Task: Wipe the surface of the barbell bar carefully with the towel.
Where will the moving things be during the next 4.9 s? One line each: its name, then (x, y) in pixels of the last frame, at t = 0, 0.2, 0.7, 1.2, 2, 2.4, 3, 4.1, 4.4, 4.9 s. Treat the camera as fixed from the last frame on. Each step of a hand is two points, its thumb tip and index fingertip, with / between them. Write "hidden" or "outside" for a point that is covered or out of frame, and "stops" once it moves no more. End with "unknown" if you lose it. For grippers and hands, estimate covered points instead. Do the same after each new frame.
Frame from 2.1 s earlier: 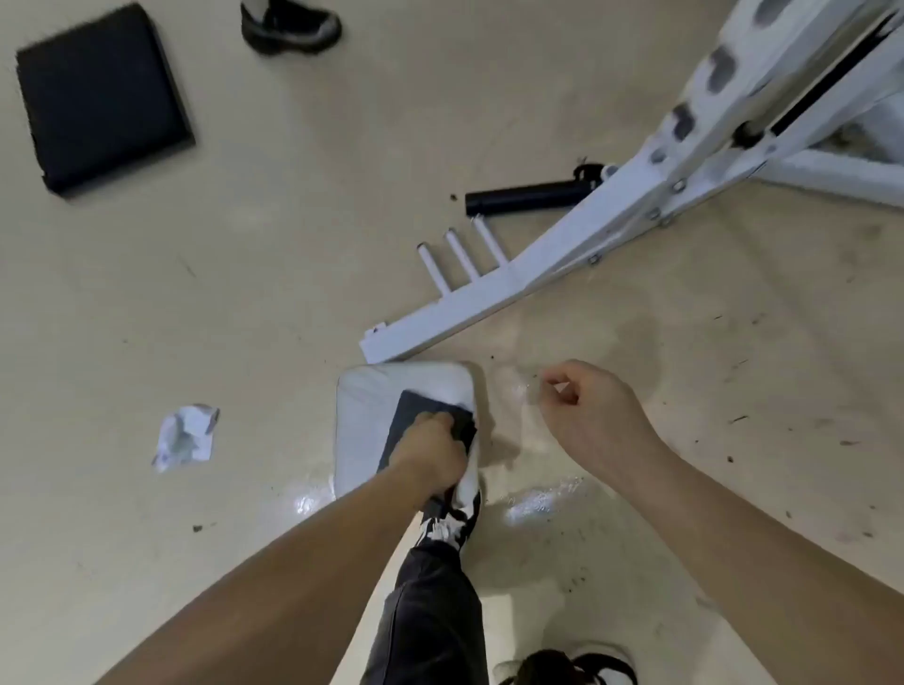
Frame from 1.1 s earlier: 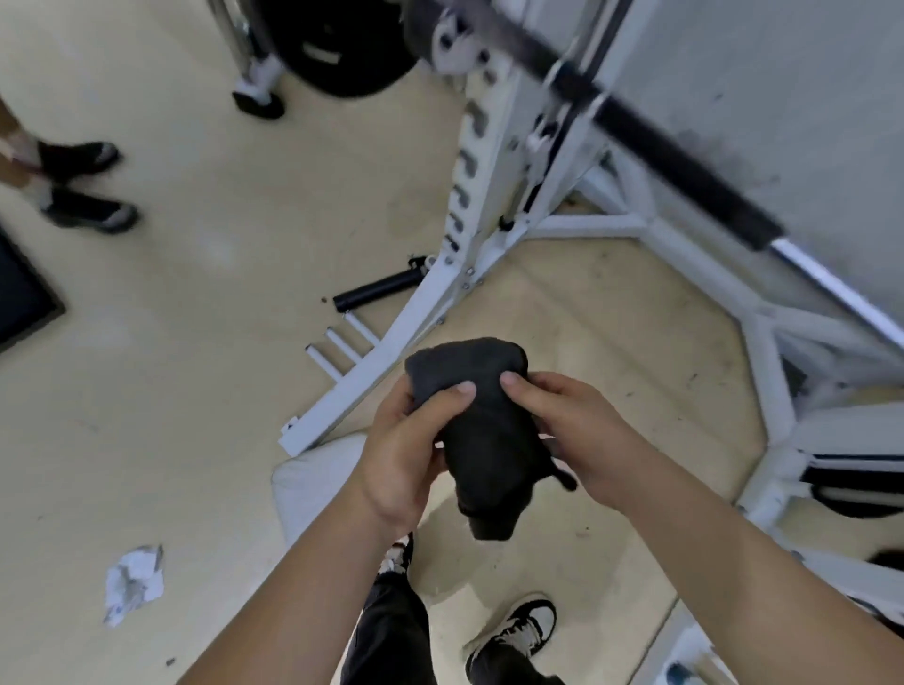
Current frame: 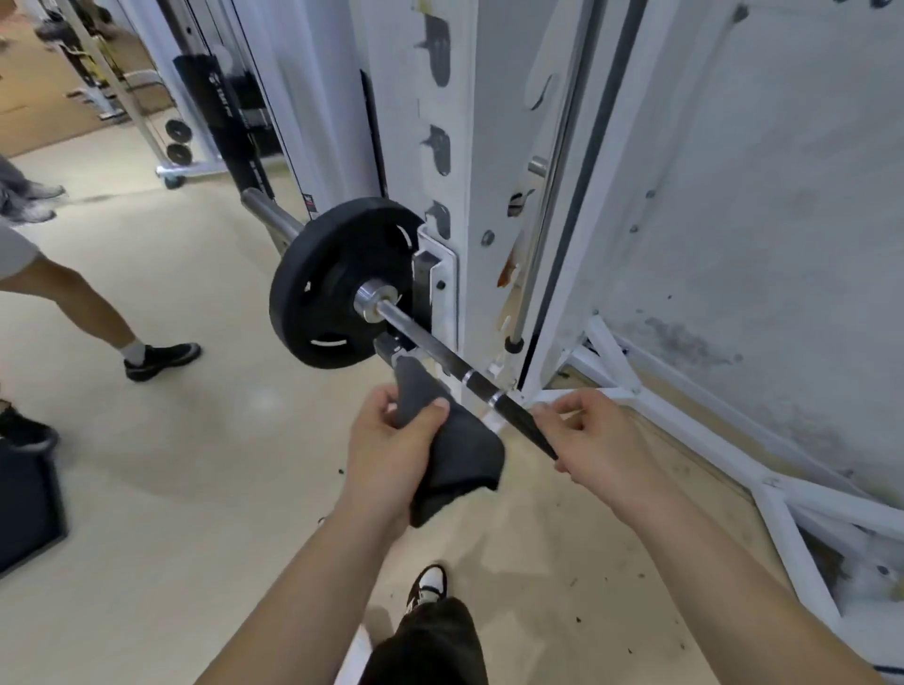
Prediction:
dark gray towel: (449, 445) (375, 324) (402, 323) (402, 335) (427, 362) (435, 351) (480, 365) (427, 412) (457, 400) (473, 423)
left hand: (435, 391)/(418, 386) (380, 302)/(365, 304) (397, 324)/(384, 308) (391, 323)/(383, 320) (417, 360)/(420, 347) (424, 350)/(438, 346) (453, 399)/(465, 377) (407, 375)/(410, 377) (453, 391)/(453, 380) (458, 400)/(464, 382)
right hand: (531, 397)/(543, 408) (489, 352)/(493, 360) (453, 364)/(459, 371) (459, 363)/(460, 365) (486, 388)/(497, 382) (493, 388)/(495, 394) (498, 393)/(501, 399) (492, 393)/(495, 398) (496, 395)/(495, 398) (500, 389)/(497, 390)

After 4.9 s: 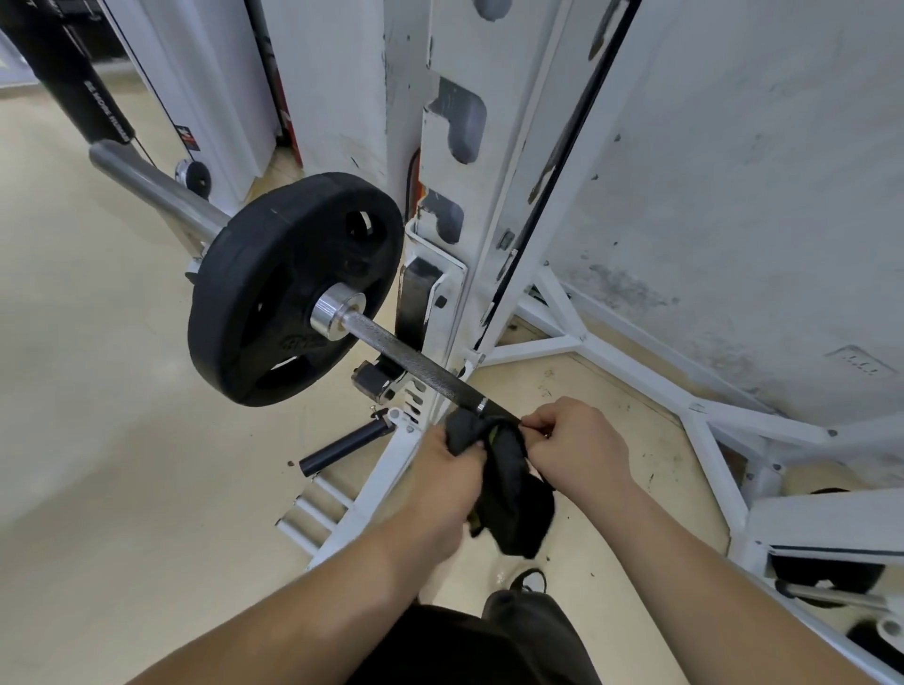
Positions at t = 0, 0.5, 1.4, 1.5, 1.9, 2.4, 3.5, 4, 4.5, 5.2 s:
dark gray towel: (504, 477) (547, 509) (571, 442) (548, 426) (587, 459) (591, 442) (678, 587) (562, 488) (616, 537) (669, 513)
left hand: (478, 447)/(485, 426) (506, 444)/(511, 439) (565, 466)/(562, 433) (518, 431)/(520, 402) (539, 458)/(568, 438) (556, 461)/(577, 434) (648, 596)/(652, 569) (570, 501)/(560, 469) (616, 554)/(620, 512) (670, 520)/(665, 506)
right hand: (524, 424)/(518, 423) (582, 471)/(574, 470) (580, 472)/(583, 473) (596, 478)/(598, 461) (634, 506)/(636, 502) (711, 551)/(709, 524) (712, 554)/(714, 554) (653, 517)/(647, 520) (649, 512)/(641, 506) (742, 576)/(736, 576)

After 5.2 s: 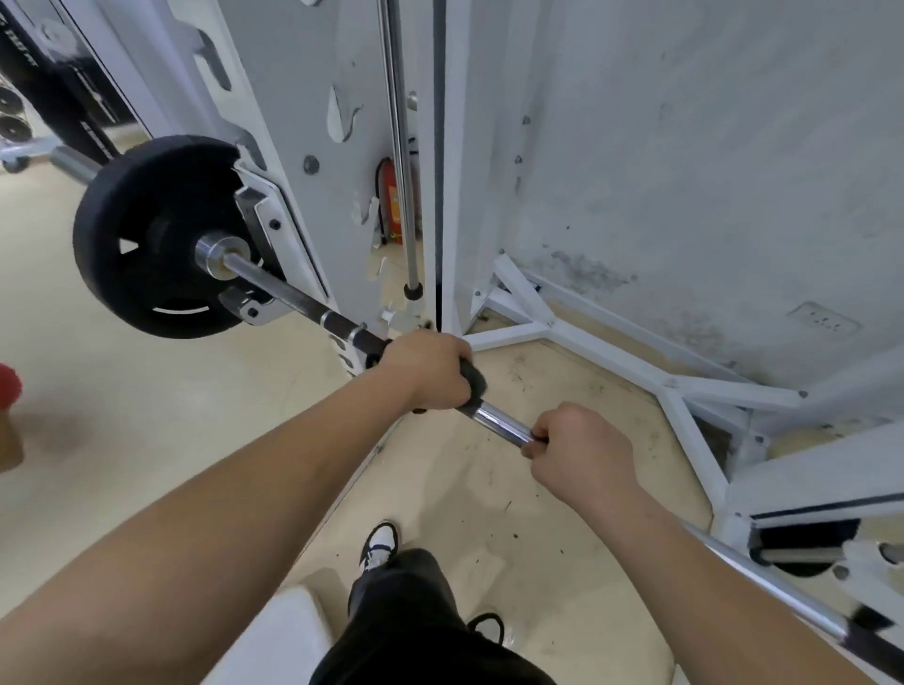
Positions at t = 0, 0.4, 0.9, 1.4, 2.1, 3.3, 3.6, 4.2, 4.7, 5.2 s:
dark gray towel: (465, 384) (455, 373) (500, 400) (610, 469) (576, 449) (859, 627) (813, 586) (626, 484) (507, 532) (695, 588)
left hand: (459, 386)/(467, 382) (442, 397)/(449, 378) (496, 438)/(512, 411) (585, 499)/(604, 461) (528, 475)/(543, 425) (798, 650)/(828, 590) (775, 638)/(794, 580) (611, 488)/(620, 469) (487, 493)/(485, 485) (680, 560)/(675, 547)
right hand: (533, 438)/(534, 441) (535, 432)/(533, 432) (588, 469)/(602, 447) (689, 533)/(682, 534) (694, 538)/(685, 535) (896, 666)/(887, 661) (886, 660)/(881, 657) (835, 591)/(807, 554) (635, 472)/(628, 466) (774, 566)/(762, 527)

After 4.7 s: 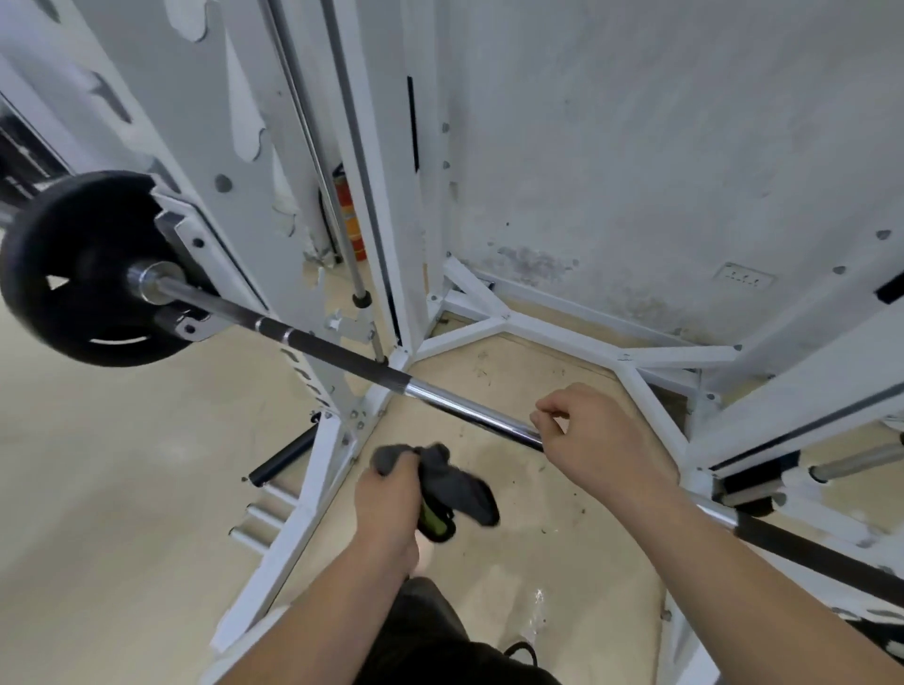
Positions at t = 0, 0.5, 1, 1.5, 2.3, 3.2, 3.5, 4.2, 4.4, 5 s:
dark gray towel: (441, 487) (600, 502) (721, 552) (792, 608) (678, 484) (794, 552) outside (841, 556) (862, 550) outside
left hand: (418, 455)/(418, 450) (584, 480)/(582, 471) (689, 505)/(678, 513) (795, 574)/(793, 593) (690, 500)/(680, 489) (828, 544)/(813, 531) outside (820, 567)/(808, 540) (868, 595)/(862, 569) (849, 604)/(875, 565)
right hand: (539, 412)/(535, 409) (660, 471)/(652, 442) (776, 545)/(761, 535) (802, 552)/(768, 531) (783, 547)/(766, 528) outside outside outside stops

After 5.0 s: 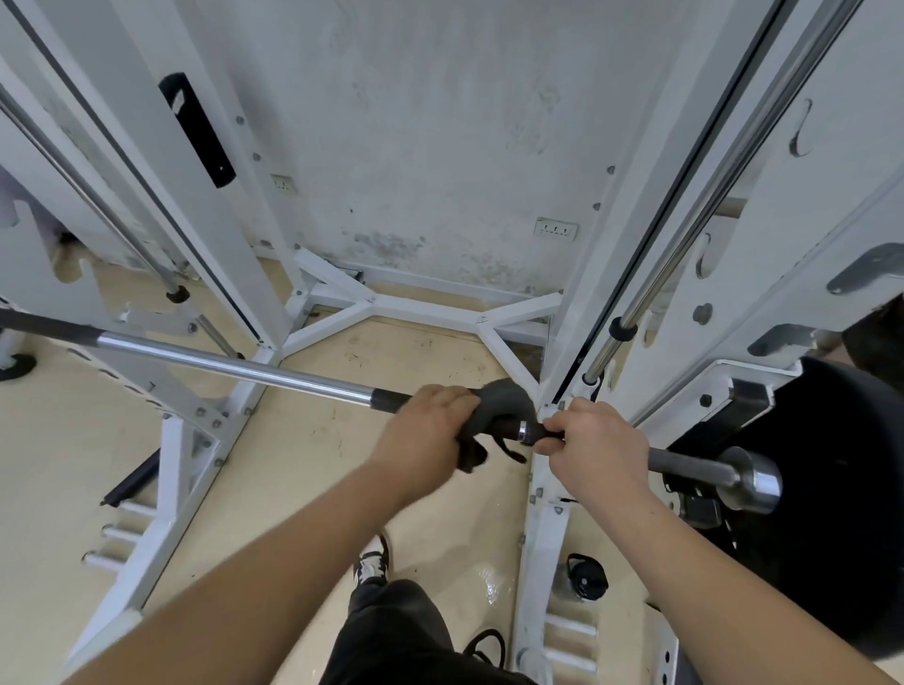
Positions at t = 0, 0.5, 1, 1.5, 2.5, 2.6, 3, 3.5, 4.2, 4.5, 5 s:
dark gray towel: (492, 414) (497, 416) (561, 424) (638, 431) (645, 455) (648, 453) (587, 445) (540, 446) (650, 453) (713, 472) (697, 468)
left hand: (443, 437)/(466, 404) (458, 426)/(483, 381) (561, 447)/(573, 411) (637, 470)/(646, 429) (608, 500)/(626, 483) (617, 505)/(633, 492) (544, 475)/(560, 461) (573, 415)/(556, 433) (667, 469)/(666, 441) (680, 525)/(718, 478) (663, 489)/(708, 490)
right hand: (544, 430)/(542, 429) (572, 437)/(568, 429) (679, 485)/(680, 481) (688, 500)/(685, 490) (877, 495)/outside (876, 495)/outside (694, 499)/(713, 468) (680, 510)/(681, 523) (787, 480)/(789, 458) (891, 513)/outside (903, 531)/outside

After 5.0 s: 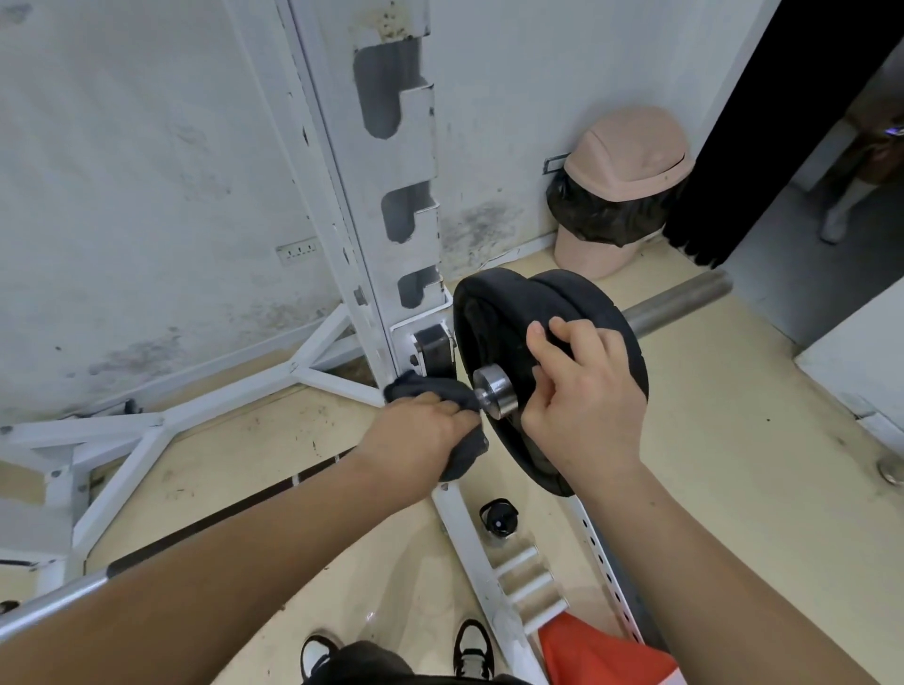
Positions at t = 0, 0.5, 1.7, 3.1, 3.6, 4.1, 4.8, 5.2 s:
dark gray towel: (445, 414) (383, 439) (441, 408) (386, 445) (374, 446) (355, 449) (283, 487) (288, 486)
left hand: (430, 450)/(462, 425) (363, 486)/(406, 459) (465, 442)/(480, 422) (390, 426)/(392, 415) (384, 420)/(387, 415) (347, 433)/(357, 427) (254, 484)/(270, 473) (274, 476)/(284, 468)
right hand: (557, 376)/(539, 332) (550, 370)/(535, 326) (548, 370)/(537, 323) (450, 445)/(468, 454) (450, 443)/(469, 453) (414, 463)/(415, 446) (340, 500)/(341, 478) (362, 476)/(368, 459)

